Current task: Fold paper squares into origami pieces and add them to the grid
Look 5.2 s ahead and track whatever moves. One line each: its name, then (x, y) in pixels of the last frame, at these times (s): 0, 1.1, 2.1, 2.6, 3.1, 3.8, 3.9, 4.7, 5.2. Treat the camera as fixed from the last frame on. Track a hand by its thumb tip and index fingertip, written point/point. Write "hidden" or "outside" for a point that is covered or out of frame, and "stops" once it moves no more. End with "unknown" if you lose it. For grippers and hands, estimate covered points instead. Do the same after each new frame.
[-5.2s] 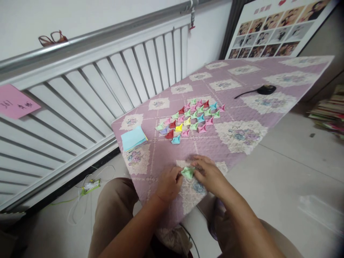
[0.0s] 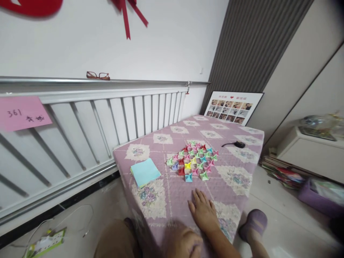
light blue paper sheet: (145, 172) hidden (182, 225) (182, 223) (183, 227) (182, 224) (182, 225) (182, 225) (182, 227)
right hand: (191, 201)/(193, 191) (190, 200)/(192, 191) (199, 238)/(191, 230) (197, 239)/(195, 234) (196, 224)/(195, 215) (193, 223)/(195, 212) (194, 223)/(195, 212) (195, 225)/(196, 213) (197, 227)/(196, 214)

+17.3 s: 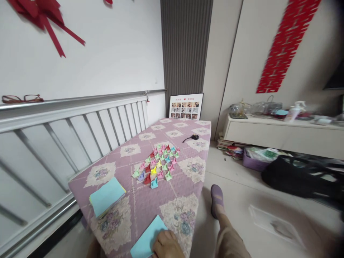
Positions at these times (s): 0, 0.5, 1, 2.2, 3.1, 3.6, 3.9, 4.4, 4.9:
right hand: (149, 256)/(155, 249) (149, 257)/(155, 250) (151, 254)/(152, 253) (151, 256)/(149, 253) (151, 257)/(150, 256) (149, 253)/(154, 257) stops

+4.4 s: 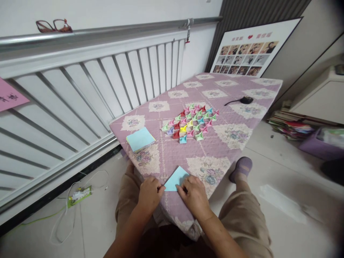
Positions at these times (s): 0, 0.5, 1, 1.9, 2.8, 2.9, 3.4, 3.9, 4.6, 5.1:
left hand: (162, 187)/(159, 190) (162, 187)/(160, 188) (170, 193)/(174, 189) (156, 196)/(164, 192) (163, 193)/(167, 187) (165, 191)/(169, 187) (156, 169)/(160, 163) (173, 193)/(176, 185) (173, 189)/(177, 188) (168, 180)/(168, 181)
right hand: (178, 185)/(183, 190) (178, 185)/(183, 190) (181, 186)/(180, 187) (184, 198)/(181, 190) (179, 190)/(178, 192) (179, 190)/(178, 192) (180, 179)/(180, 182) (185, 177)/(189, 175) (188, 190)/(183, 189) (183, 185)/(187, 189)

